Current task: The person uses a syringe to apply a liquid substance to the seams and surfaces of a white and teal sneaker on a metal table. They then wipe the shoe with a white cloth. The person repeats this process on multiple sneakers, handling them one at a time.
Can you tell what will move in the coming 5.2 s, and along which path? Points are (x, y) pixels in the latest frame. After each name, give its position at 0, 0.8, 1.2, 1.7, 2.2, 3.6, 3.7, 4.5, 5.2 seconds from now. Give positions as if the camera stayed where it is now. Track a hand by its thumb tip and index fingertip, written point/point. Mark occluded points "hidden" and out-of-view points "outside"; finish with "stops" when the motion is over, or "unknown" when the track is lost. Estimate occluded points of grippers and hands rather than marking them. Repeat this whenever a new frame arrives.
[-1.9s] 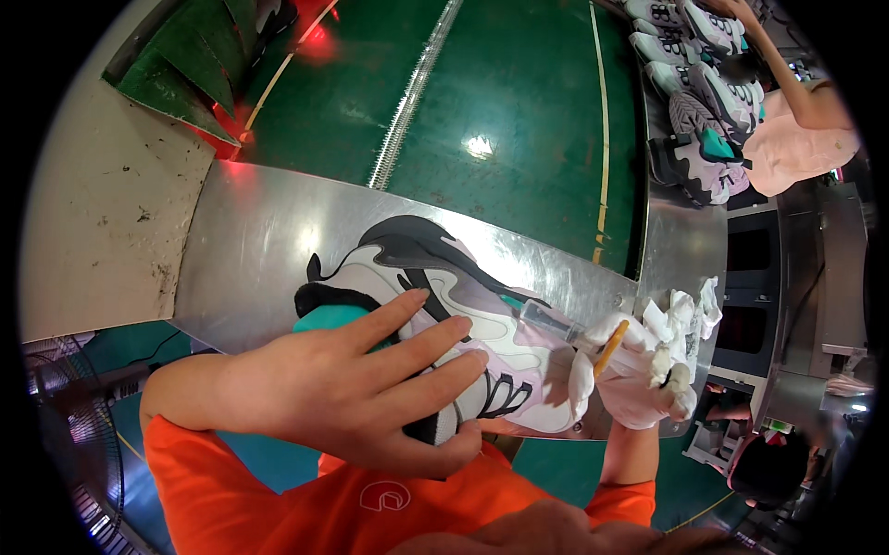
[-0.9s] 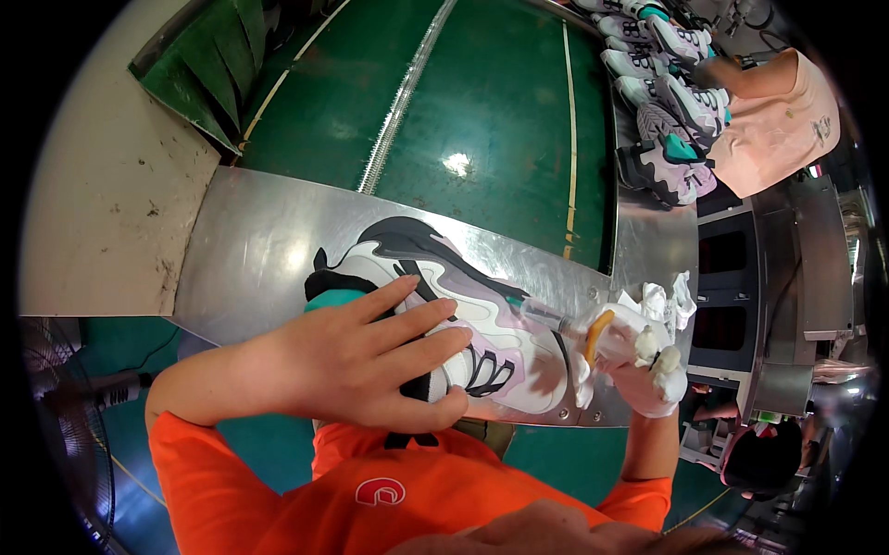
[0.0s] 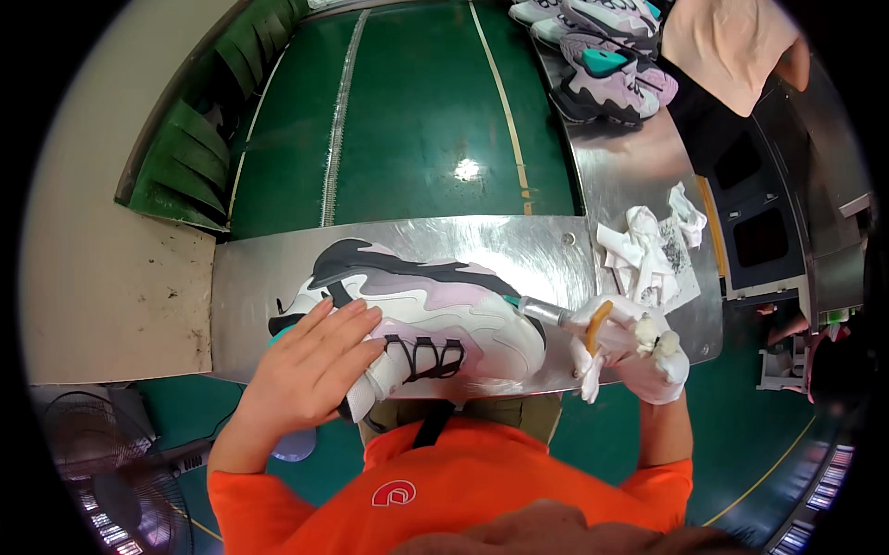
clear syringe with teal tip: (558, 316) (576, 337) (578, 349) (586, 357) (566, 357) (259, 236) (245, 229) (148, 117) (412, 14)
white, lilac and teal sneaker: (411, 322) (424, 339) (427, 341) (428, 341) (437, 320) (221, 295) (220, 286) (206, 304) (342, 308)
left hand: (361, 371)/(375, 341) (397, 417)/(376, 387) (399, 418)/(379, 388) (403, 417)/(382, 390) (388, 396)/(380, 334) (171, 214)/(229, 159) (163, 211)/(217, 159) (173, 233)/(194, 172) (242, 212)/(304, 135)
right hand: (657, 373)/(572, 318) (661, 403)/(585, 342) (654, 420)/(586, 358) (657, 438)/(598, 358) (571, 475)/(567, 372) (369, 415)/(275, 254) (354, 404)/(266, 249) (138, 202)/(158, 84) (278, 152)/(379, 18)

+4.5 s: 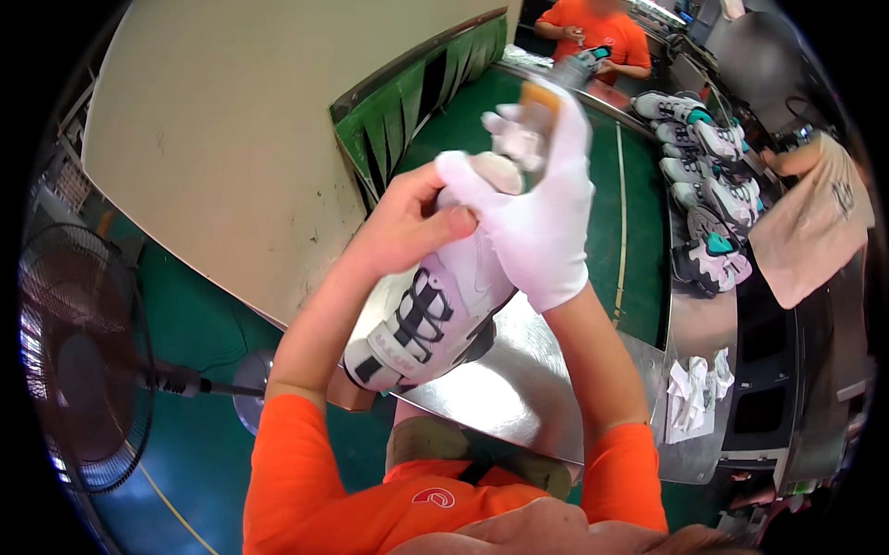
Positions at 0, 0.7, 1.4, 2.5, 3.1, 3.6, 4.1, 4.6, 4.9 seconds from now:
clear syringe with teal tip: (535, 114) (715, 230) (675, 413) (686, 359) (593, 295) (677, 310) (639, 380) (639, 322) (643, 277)
white, lilac and teal sneaker: (438, 291) (563, 358) (592, 361) (594, 365) (518, 309) (502, 318) (523, 327) (513, 324) (513, 319)
left hand: (469, 215)/(482, 173) (572, 259)/(585, 220) (623, 297)/(631, 254) (643, 307)/(641, 266) (492, 195)/(515, 187) (428, 267)/(422, 270) (527, 344)/(498, 273) (502, 322)/(488, 287) (506, 331)/(490, 289)
right hand: (463, 162)/(549, 95) (633, 250)/(696, 212) (650, 426)/(672, 404) (733, 435)/(678, 368) (649, 410)/(599, 309) (702, 421)/(682, 328) (586, 405)/(637, 368) (572, 350)/(622, 315) (575, 309)/(621, 275)

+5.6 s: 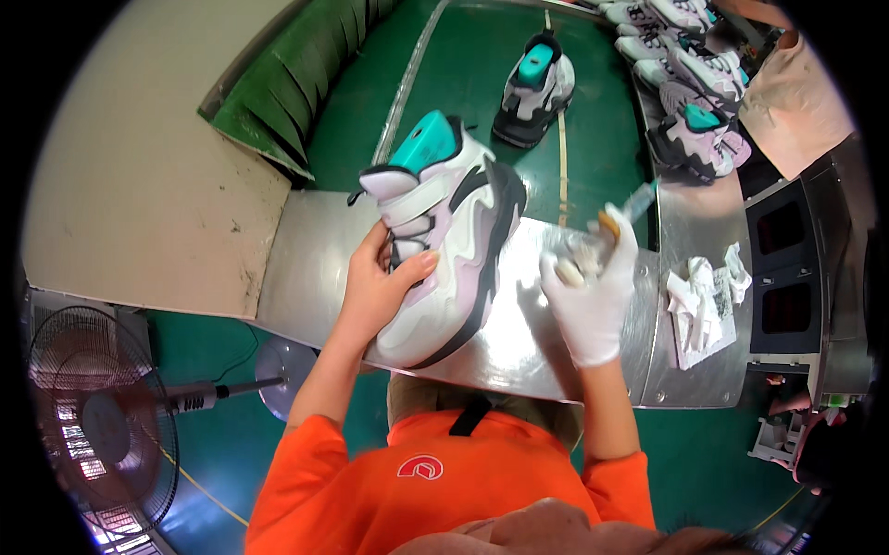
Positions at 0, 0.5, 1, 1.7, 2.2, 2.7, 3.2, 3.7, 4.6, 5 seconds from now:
clear syringe with teal tip: (628, 214) (682, 345) (676, 336) (676, 347) (638, 386) (639, 384) (641, 386) (646, 391) stops
white, lilac and teal sneaker: (444, 243) (339, 92) (320, 83) stops
white, lilac and teal sneaker: (535, 92) (535, 92) (530, 96) (495, 311) (492, 329) (492, 334) (487, 345) (488, 341) (498, 338) (508, 330)
left hand: (429, 255)/(413, 211) (334, 91)/(310, 80) (561, 64)/(525, 44) (454, 369)/(472, 377) (450, 387)/(473, 400) (449, 387)/(473, 401) (460, 401)/(493, 415) (462, 400)/(492, 413) (467, 397)/(500, 412) (473, 390)/(506, 401)
right hand: (556, 267)/(610, 213) (631, 361)/(678, 339) (626, 351)/(679, 331) (644, 374)/(672, 339) (691, 486)/(650, 393) (703, 458)/(648, 388) (696, 467)/(657, 399) (684, 474)/(660, 396) (640, 504)/(655, 412) (614, 519)/(647, 416)

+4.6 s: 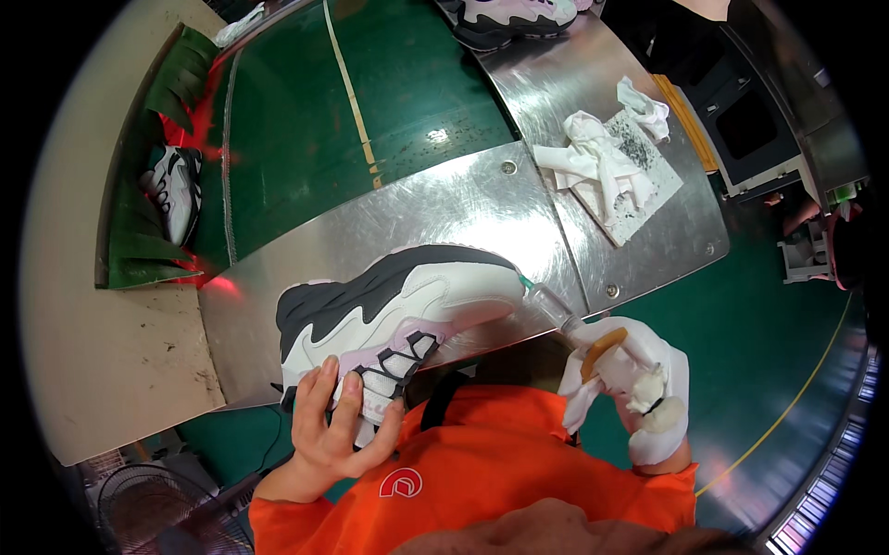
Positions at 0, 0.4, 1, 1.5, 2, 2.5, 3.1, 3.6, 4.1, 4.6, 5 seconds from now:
clear syringe with teal tip: (558, 314) (550, 316) (515, 287) (516, 287) (484, 230) (209, 236) (310, 227) (326, 236) (528, 139) (592, 216) (605, 212)
white, lilac and teal sneaker: (392, 322) (393, 311) (391, 249) (391, 246) (311, 286) (245, 303) (288, 283) (286, 285) (248, 212) (181, 197) (183, 187)
left hand: (375, 396)/(397, 402) (369, 389)/(389, 391) (342, 303)/(339, 244) (472, 215)/(473, 200) (334, 203)/(357, 131) (173, 242)/(192, 208) (192, 249)/(216, 231) (194, 248)/(221, 230) (176, 180)/(197, 174) (175, 211)/(178, 213) (347, 5)/(310, 21)
right hand: (604, 455)/(575, 329) (568, 485)/(558, 343) (508, 406)/(507, 314) (511, 407)/(508, 310) (624, 474)/(514, 269) (278, 339)/(256, 209) (375, 256)/(338, 219) (357, 245)/(364, 223) (514, 231)/(540, 144) (541, 267)/(590, 213) (532, 271)/(575, 224)

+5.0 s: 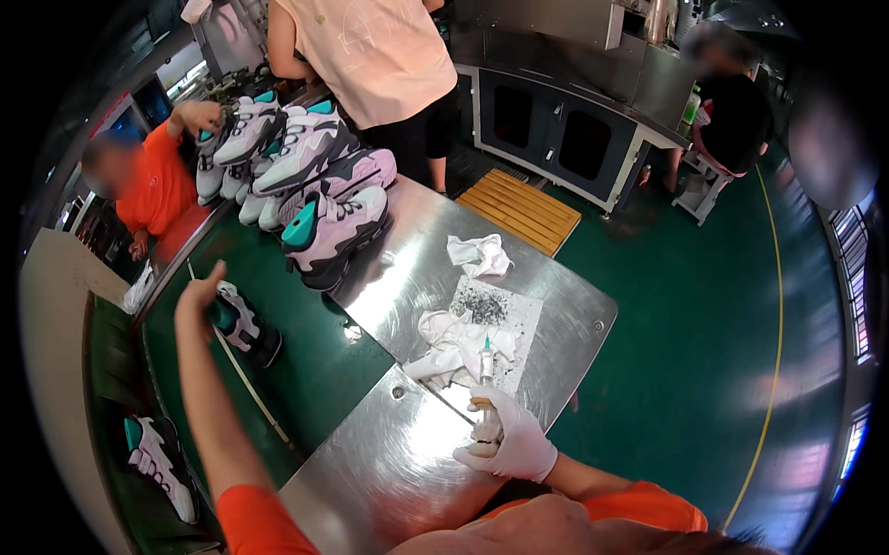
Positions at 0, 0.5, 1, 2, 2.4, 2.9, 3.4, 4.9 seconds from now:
clear syringe with teal tip: (486, 372) (461, 384) (488, 379) (391, 484) (386, 488) (380, 492) (385, 494) (480, 467)
white, lilac and teal sneaker: (244, 323) (240, 315) (380, 522) (367, 523) (364, 525) (365, 524) (369, 523) (390, 537)
left hand: (210, 274)/(190, 293) (238, 375)/(220, 348) outside outside outside outside outside outside
right hand: (458, 451)/(468, 399) (452, 436)/(464, 380) (490, 434)/(481, 377) (495, 500)/(411, 467) (478, 499)/(403, 474) (449, 499)/(405, 470) (447, 509)/(405, 466) (591, 457)/(498, 459)

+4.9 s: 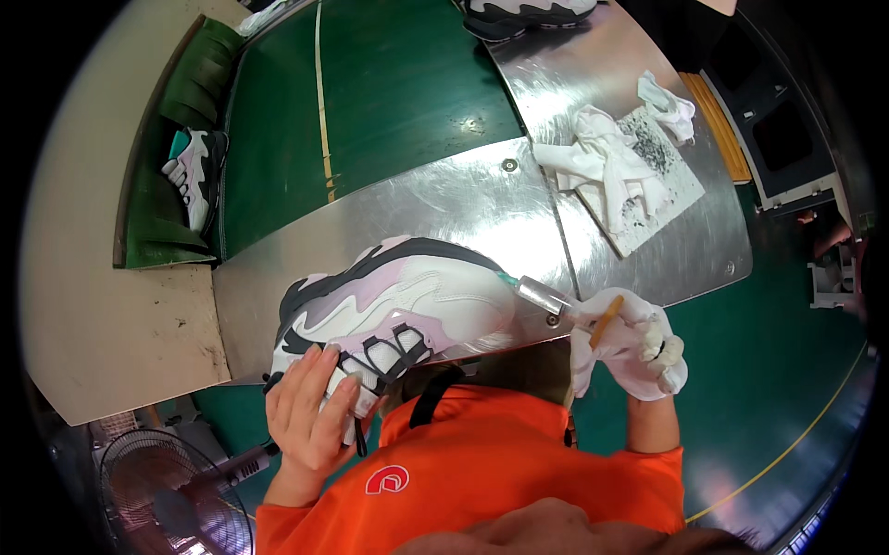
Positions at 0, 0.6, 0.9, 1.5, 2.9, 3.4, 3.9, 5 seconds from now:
clear syringe with teal tip: (556, 301) (563, 323) (567, 331) (549, 339) (514, 315) (182, 274) (172, 261) (383, 142)
white, lilac and teal sneaker: (392, 319) (397, 317) (393, 318) (389, 318) (355, 275) (191, 304) (208, 291) (315, 323)
left hand: (354, 388)/(350, 374) (374, 395)/(354, 381) (377, 399)/(359, 380) (369, 396)/(362, 380) (458, 267)/(476, 230) (141, 261)/(164, 196) (144, 252)/(159, 213) (308, 378)/(299, 387)
right hand: (673, 388)/(574, 310) (665, 416)/(573, 330) (658, 430)/(578, 338) (591, 469)/(565, 346) (519, 456)/(510, 343) (278, 418)/(199, 293) (201, 332)/(189, 250) (402, 242)/(391, 149)

